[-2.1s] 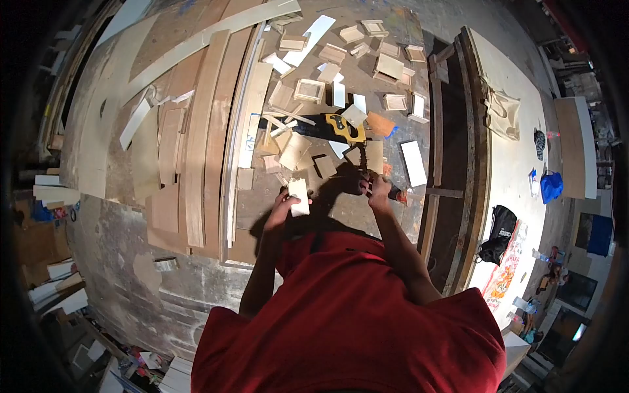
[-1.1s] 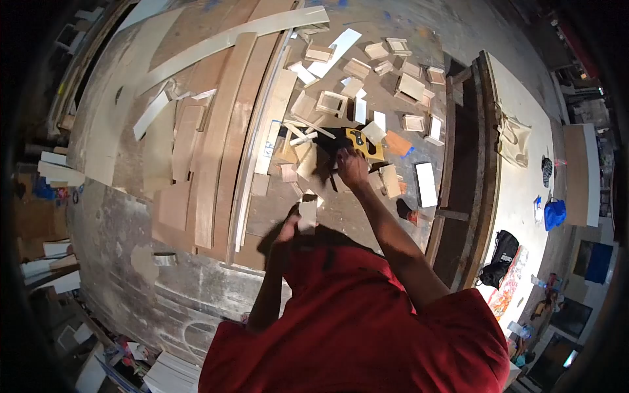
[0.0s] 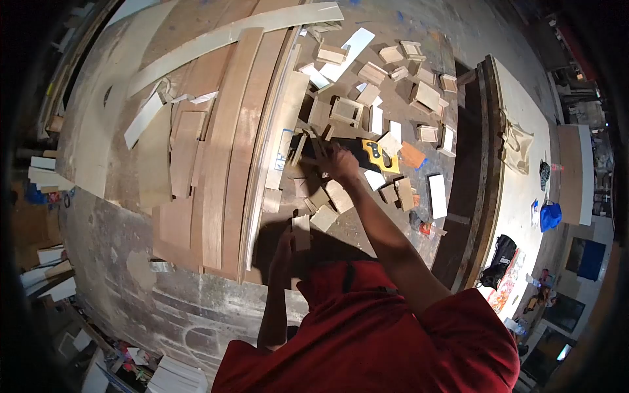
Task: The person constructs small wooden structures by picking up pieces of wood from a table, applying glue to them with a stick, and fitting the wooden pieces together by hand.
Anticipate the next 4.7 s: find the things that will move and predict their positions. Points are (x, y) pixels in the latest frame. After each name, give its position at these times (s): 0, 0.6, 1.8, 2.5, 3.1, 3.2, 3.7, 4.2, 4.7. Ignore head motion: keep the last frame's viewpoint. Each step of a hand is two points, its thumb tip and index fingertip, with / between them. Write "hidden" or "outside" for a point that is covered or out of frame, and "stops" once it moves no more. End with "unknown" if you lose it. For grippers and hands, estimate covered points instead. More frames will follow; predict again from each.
small wooden box assembly: (301, 233) (303, 222) (320, 225) (298, 235) (276, 235) (276, 236) (278, 240) (302, 248) (312, 249)
narrow wooden strip: (319, 144) (332, 190) (330, 209) (371, 197) (385, 205) stops
thin square plywood panel: hidden hidden hidden hidden (320, 182) (320, 182) (322, 202) (329, 221) (332, 226)
left hand: (292, 231)/(305, 231) (293, 222)/(303, 214) (315, 237)/(314, 214) (288, 235)/(305, 234) (273, 235)/(281, 231) (273, 237)/(281, 233) (274, 239)/(283, 236) (293, 241)/(305, 243) (306, 245)/(316, 247)
right hand: (318, 157)/(330, 151) (341, 197)/(342, 193) (343, 230)/(338, 225) (379, 217)/(386, 205) (312, 210)/(311, 195) (316, 208)/(317, 192) (328, 196)/(330, 187) (328, 211)/(325, 204) (336, 217)/(335, 210)

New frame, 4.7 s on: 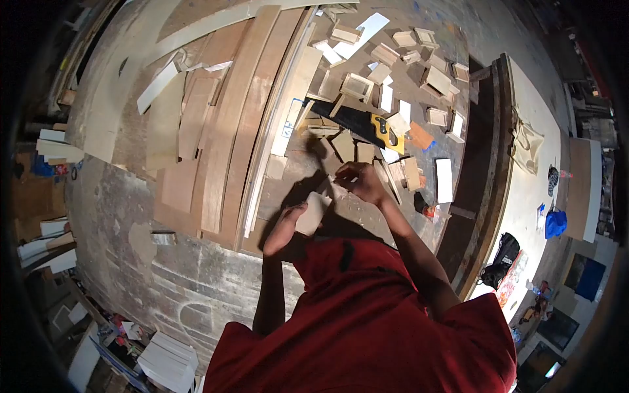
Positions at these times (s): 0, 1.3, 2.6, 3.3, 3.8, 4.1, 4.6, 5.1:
small wooden box assembly: (312, 213) (330, 215) (347, 219) (312, 189) (311, 178) stops
thin square plywood panel: (334, 190) (364, 185) (371, 194) (351, 182) (352, 197) stops
open-sided wooden box assembly: (330, 84) (330, 84) (330, 84) (330, 84) (330, 84) (330, 84) (332, 82) (335, 106)
left hand: (305, 206)/(316, 212) (338, 216)/(345, 208) (364, 216)/(367, 214) (315, 185)/(313, 186) (315, 165)/(313, 159) (324, 106)/(317, 95) (340, 91)/(323, 74) (341, 117)/(328, 97)
right hand: (338, 182)/(338, 175) (377, 199)/(387, 197) (389, 209)/(395, 205) (356, 191)/(360, 184) (342, 139)/(357, 104) (344, 147)/(356, 114) (347, 154)/(357, 131) (380, 163)/(382, 159)

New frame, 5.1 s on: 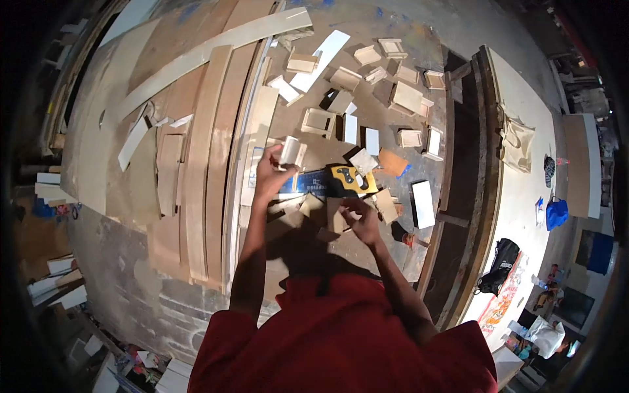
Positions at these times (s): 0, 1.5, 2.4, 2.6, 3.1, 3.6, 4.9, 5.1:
open-sided wooden box assembly: (292, 152) (275, 240) (228, 278) (229, 276) (224, 266) (223, 274) (265, 293) (267, 296)
small thin plywood piece: hidden hidden hidden hidden hidden (293, 194) (287, 325) (291, 341)
left hand: (296, 168)/(281, 147) (273, 269)/(267, 232) (230, 302)/(209, 261) (232, 301)/(209, 258) (228, 291)/(209, 249) (226, 299)/(205, 258) (277, 333)/(237, 271) (273, 339)/(247, 272)
right hand: (340, 210)/(345, 204) (331, 229)/(332, 233) (289, 215)/(283, 201) (293, 211)/(288, 202) (317, 205)/(317, 200) (288, 210)/(283, 202) (292, 327)/(285, 324) (293, 345)/(290, 341)

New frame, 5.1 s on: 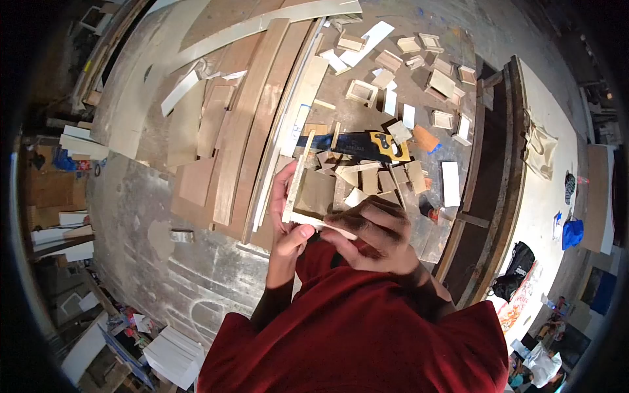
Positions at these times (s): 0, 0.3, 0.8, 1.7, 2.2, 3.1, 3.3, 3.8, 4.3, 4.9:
open-sided wooden box assembly: (310, 194) (306, 205) (308, 214) (308, 209) (316, 200) (332, 197) (321, 196) (323, 197) (324, 189) (321, 186)
small thin plywood piece: (332, 227) (321, 247) (312, 265) (319, 258) (346, 231) (368, 215) (375, 208) (385, 222) stops
left hand: (312, 226)/(295, 165) (298, 241)/(302, 175) (289, 255)/(307, 170) (288, 249)/(304, 172) (327, 235)/(289, 163) (343, 225)/(309, 172) (332, 217)/(302, 177) (332, 213)/(312, 178) (333, 207)/(311, 169) (330, 205)/(307, 164)
right hand: (332, 239)/(333, 222) (332, 262)/(335, 246) (321, 286)/(331, 271) (327, 289)/(341, 262) (351, 236)/(352, 226) (364, 218)/(366, 215) (378, 213)/(378, 211) (388, 220)/(394, 220) (392, 214)/(397, 219) (385, 215)/(393, 215)

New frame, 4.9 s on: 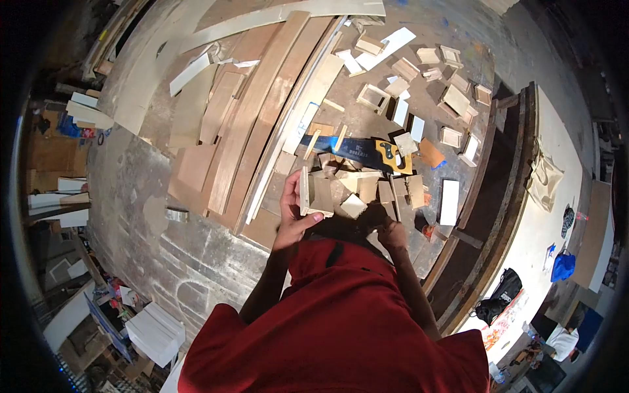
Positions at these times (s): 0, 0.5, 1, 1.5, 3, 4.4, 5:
open-sided wooden box assembly: (316, 194) (333, 204) (344, 207) (319, 203) (317, 210) stops
small thin plywood piece: (377, 236) (383, 223) (392, 232) (403, 233) (403, 238) hidden hidden
left hand: (323, 215)/(305, 170) (345, 233)/(325, 178) (360, 239)/(340, 186) (335, 217)/(317, 193) (393, 234)/(394, 221) (426, 238)/(422, 232) (435, 238)/(444, 229)
right hand: (379, 225)/(387, 226) (383, 224)/(385, 220) (393, 243)/(392, 238) (397, 233)/(400, 233) (400, 239)/(402, 236) (449, 235)/(450, 241) (452, 238)/(452, 242)

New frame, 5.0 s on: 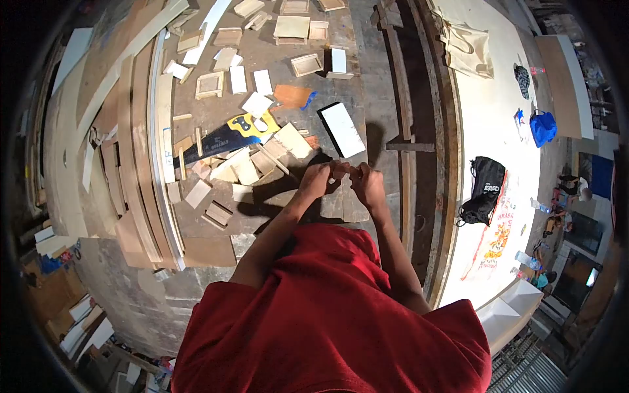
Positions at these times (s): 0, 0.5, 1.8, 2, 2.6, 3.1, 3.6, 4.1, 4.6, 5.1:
small thin plywood piece: hidden hidden (280, 227) (282, 235) (282, 238) (286, 241) (284, 239) (279, 238) (282, 237) (278, 231)
flat glue applicator stick: (351, 171) (360, 171) (347, 222) (341, 228) (349, 239) (347, 235) (345, 238) (342, 243) (342, 232) (355, 240)
left hand: (337, 179)/(342, 165) (337, 177)/(331, 158) (274, 239)/(269, 221) (276, 249)/(271, 227) (276, 253)/(271, 236) (280, 255)/(275, 237) (275, 252)/(272, 233) (272, 253)/(268, 235) (271, 252)/(267, 232) (269, 249)/(267, 230)
right hand: (355, 169)/(359, 173) (376, 169)/(373, 175) (377, 225)/(374, 209) (373, 234)/(371, 221) (378, 243)/(378, 231) (379, 241)/(379, 227) (377, 241)/(377, 230) (371, 241)/(371, 231) (372, 236)/(374, 223) (394, 247)/(396, 232)

